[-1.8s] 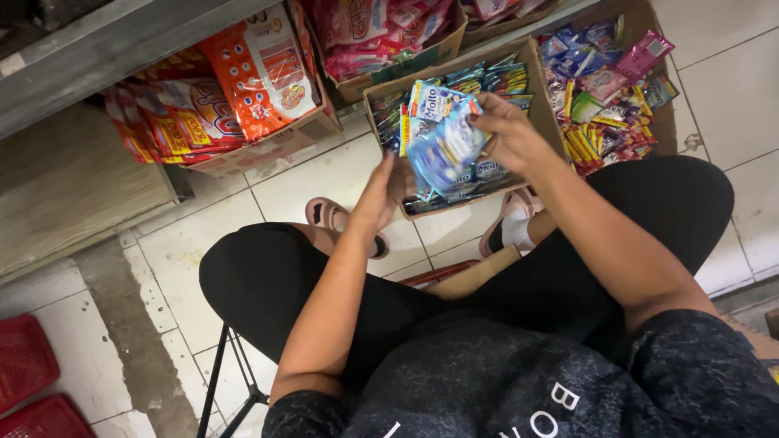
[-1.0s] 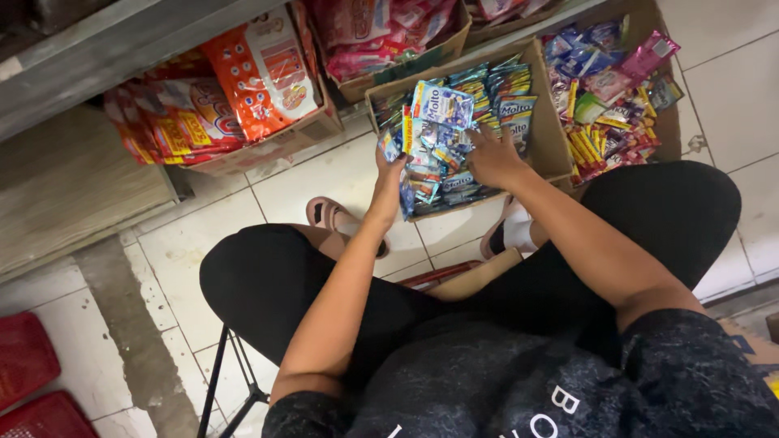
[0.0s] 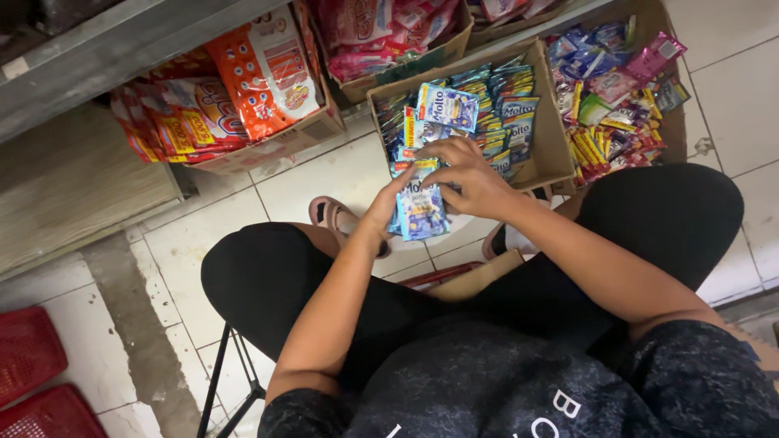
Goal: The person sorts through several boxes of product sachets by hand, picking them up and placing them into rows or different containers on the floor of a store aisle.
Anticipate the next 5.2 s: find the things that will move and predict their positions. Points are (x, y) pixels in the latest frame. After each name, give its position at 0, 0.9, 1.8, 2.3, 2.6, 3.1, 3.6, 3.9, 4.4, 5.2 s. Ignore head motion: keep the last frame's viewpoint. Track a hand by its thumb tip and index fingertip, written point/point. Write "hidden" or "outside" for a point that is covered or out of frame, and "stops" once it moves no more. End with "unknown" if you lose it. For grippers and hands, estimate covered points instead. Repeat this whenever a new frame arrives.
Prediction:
stack of light blue Molto sachets: (420, 207) (394, 166) (405, 180) (402, 176) (397, 176) (391, 172) (395, 178) (391, 177) (385, 175) (392, 172)
light blue Molto sachet: (448, 107) (448, 107) (449, 108) (438, 101) (399, 158) hidden hidden hidden hidden hidden
pale green Downy sachet: hidden hidden hidden (425, 133) (425, 133) (425, 132) (430, 126) (456, 107) (607, 91) (607, 91)
light blue Molto sachet: hidden hidden hidden hidden hidden hidden hidden hidden (431, 155) (459, 114)
left hand: (407, 164)/(433, 171) (405, 161)/(398, 142) (383, 152)/(415, 152) (384, 153)/(416, 154) (382, 153)/(393, 146) (388, 166)/(390, 158) (384, 163)/(391, 159) (380, 161)/(387, 156) (371, 160)/(375, 153) (378, 158)/(388, 152)
right hand: (444, 191)/(428, 187) (460, 156)/(465, 149) (465, 148)/(455, 137) (454, 151)/(451, 119) (412, 210)/(402, 185) (431, 166)/(424, 148) (435, 152)/(425, 138) (482, 98)/(487, 88) (476, 140)/(480, 117) (472, 109)/(465, 105)

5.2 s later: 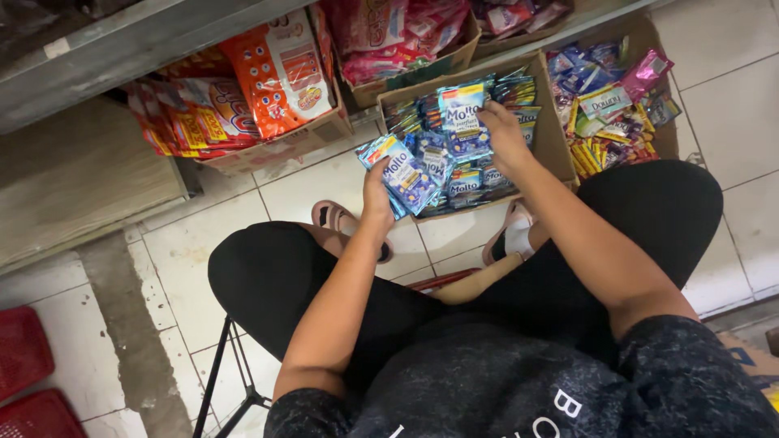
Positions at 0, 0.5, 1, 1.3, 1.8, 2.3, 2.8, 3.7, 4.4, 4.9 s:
stack of light blue Molto sachets: (399, 174) (411, 184) (390, 167) (376, 158) (371, 160) (371, 162) (397, 178) (413, 190) (436, 217) (433, 212)
light blue Molto sachet: (465, 120) (426, 162) hidden hidden hidden hidden hidden hidden hidden hidden
light blue Molto sachet: (433, 161) (433, 161) (433, 161) (440, 144) (439, 140) (431, 141) (429, 147) hidden hidden hidden
left hand: (385, 160)/(396, 155) (398, 160)/(413, 154) (378, 154)/(383, 146) (349, 145)/(361, 137) (347, 147)/(358, 140) (346, 146)/(359, 140) (379, 152)/(387, 149) (401, 162)/(415, 161) (433, 188)/(448, 187) (417, 173)/(433, 168)
right hand: (478, 116)/(471, 112) (432, 164)/(432, 144) (451, 157)/(448, 132) (452, 183)/(436, 154) (455, 152)/(455, 143) (431, 169)/(429, 150) (440, 153)/(453, 148) (425, 228)/(415, 162) (439, 179)/(423, 146) (425, 226)/(409, 147)

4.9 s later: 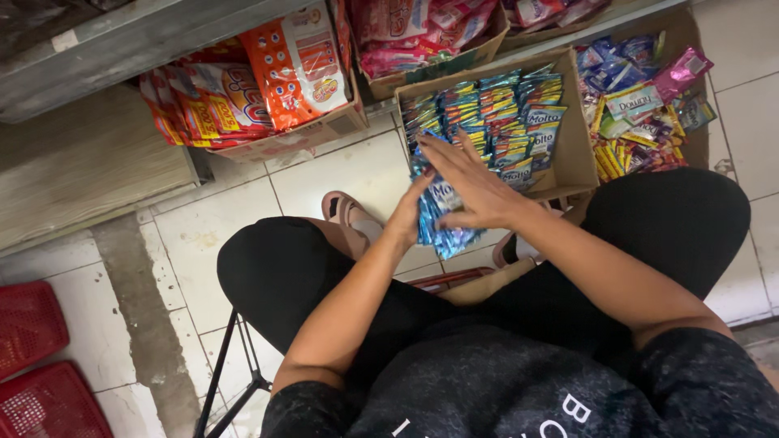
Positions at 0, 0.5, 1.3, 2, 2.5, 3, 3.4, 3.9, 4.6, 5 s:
stack of light blue Molto sachets: (443, 213) (422, 182) (424, 177) (425, 179) (440, 205) (447, 223) (468, 222) (520, 180) (527, 189) (529, 187)
left hand: (429, 172)/(445, 167) (417, 166)/(421, 151) (432, 163)/(413, 142) (435, 168)/(415, 140) (445, 199)/(439, 167) (438, 218)/(440, 186) (448, 193)/(466, 184) (493, 177)/(487, 163) (497, 175)/(484, 160) (498, 178)/(489, 165)
right hand: (435, 229)/(421, 147) (436, 212)/(425, 168) (430, 219)/(433, 156) (429, 223)/(433, 154) (461, 197)/(448, 142) (459, 223)/(445, 199) (475, 209)/(464, 191) (524, 175)/(521, 162) (528, 201)/(522, 182) (534, 192)/(530, 176)

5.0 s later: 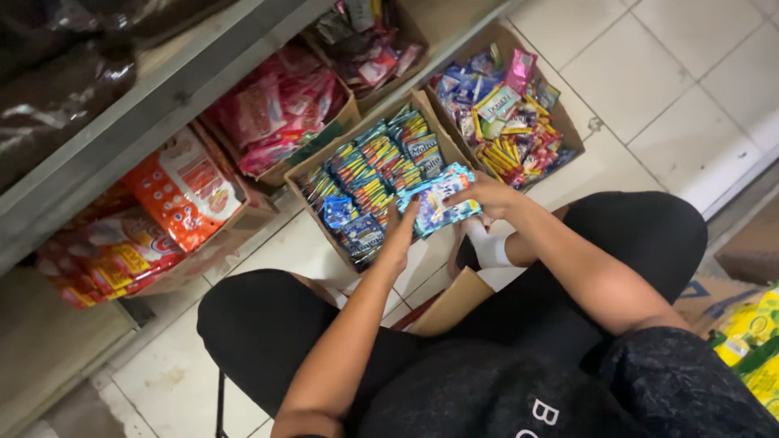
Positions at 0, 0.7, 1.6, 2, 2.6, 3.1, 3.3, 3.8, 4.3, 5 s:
stack of light blue Molto sachets: (439, 200) (419, 166) (430, 166) (441, 171) (450, 178) (450, 179) (451, 178) (457, 167) stops
light blue Molto sachet: (362, 235) (362, 235) (362, 235) (362, 235) (362, 235) (362, 235) (362, 235) (362, 235) (362, 235) (378, 205)
left hand: (413, 201)/(404, 192) (435, 232)/(418, 208) (430, 245)/(413, 219) (429, 245)/(412, 220) (429, 247)/(411, 221) (418, 244)/(413, 222) (410, 241)/(413, 222) (425, 249)/(412, 219) (433, 251)/(412, 219) (437, 232)/(407, 203)
right hand: (448, 201)/(440, 188) (441, 143)/(416, 138) (455, 167)/(437, 155) (474, 177)/(467, 171) (457, 187)/(445, 168) (440, 176)/(448, 171) (441, 175)/(446, 170) (433, 146)/(432, 136) (383, 192)/(379, 179) (385, 183)/(384, 179)

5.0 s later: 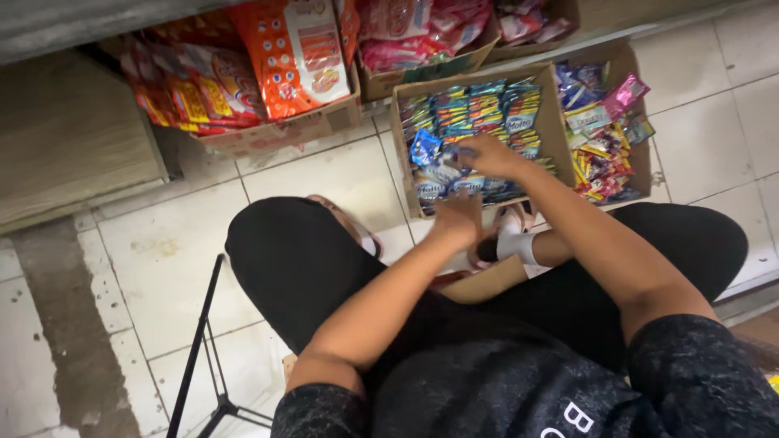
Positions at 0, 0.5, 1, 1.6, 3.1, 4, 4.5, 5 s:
light blue Molto sachet: (463, 180) (467, 150) (491, 181) (576, 113) (517, 155) hidden hidden hidden
shiny dark blue sachet: (425, 147) (425, 147) (425, 147) (425, 147) (425, 147) (448, 137) (490, 99) (482, 95)
left hand: (492, 231)/(472, 191) (454, 158)/(457, 164) (469, 192)/(470, 186) (484, 207)/(486, 192) (546, 197)/(534, 175) (438, 142)/(436, 129) (488, 119)/(485, 104) (480, 109)/(474, 95)
right hand: (460, 162)/(458, 159) (483, 178)/(474, 166) (499, 188)/(492, 175) (587, 121)/(585, 110) (535, 153)/(527, 150) (500, 145)/(496, 125) (505, 118)/(503, 107) (502, 121)/(502, 99)

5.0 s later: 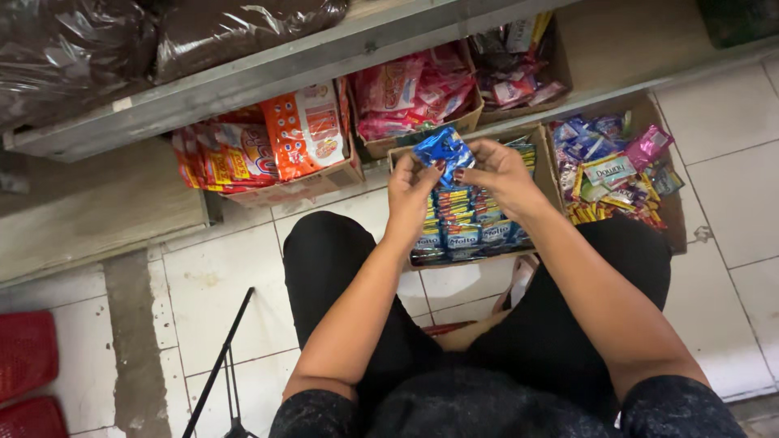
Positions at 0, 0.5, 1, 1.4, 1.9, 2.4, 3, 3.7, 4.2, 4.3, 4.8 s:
shiny dark blue sachet: (444, 153) (441, 151) (448, 157) (459, 160) (457, 156) (466, 158) (563, 198) hidden hidden hidden hidden
left hand: (439, 166)/(435, 155) (439, 164)/(434, 154) (434, 161)/(438, 156) (439, 168)/(443, 167) (436, 167)/(443, 163) (433, 181)/(436, 175) (448, 202)/(442, 194) (454, 203)/(451, 190) (458, 227)/(453, 201) (456, 235)/(451, 204) (482, 234)/(485, 194)
right hand: (458, 175)/(457, 157) (472, 153)/(480, 144) (484, 151)/(490, 147) (494, 151)/(500, 151) (487, 166)/(490, 149) (503, 167)/(493, 163) (591, 205)/(585, 198) (706, 193)/(726, 174) (519, 217)/(520, 193) (495, 224)/(498, 198) (583, 208)/(584, 184)

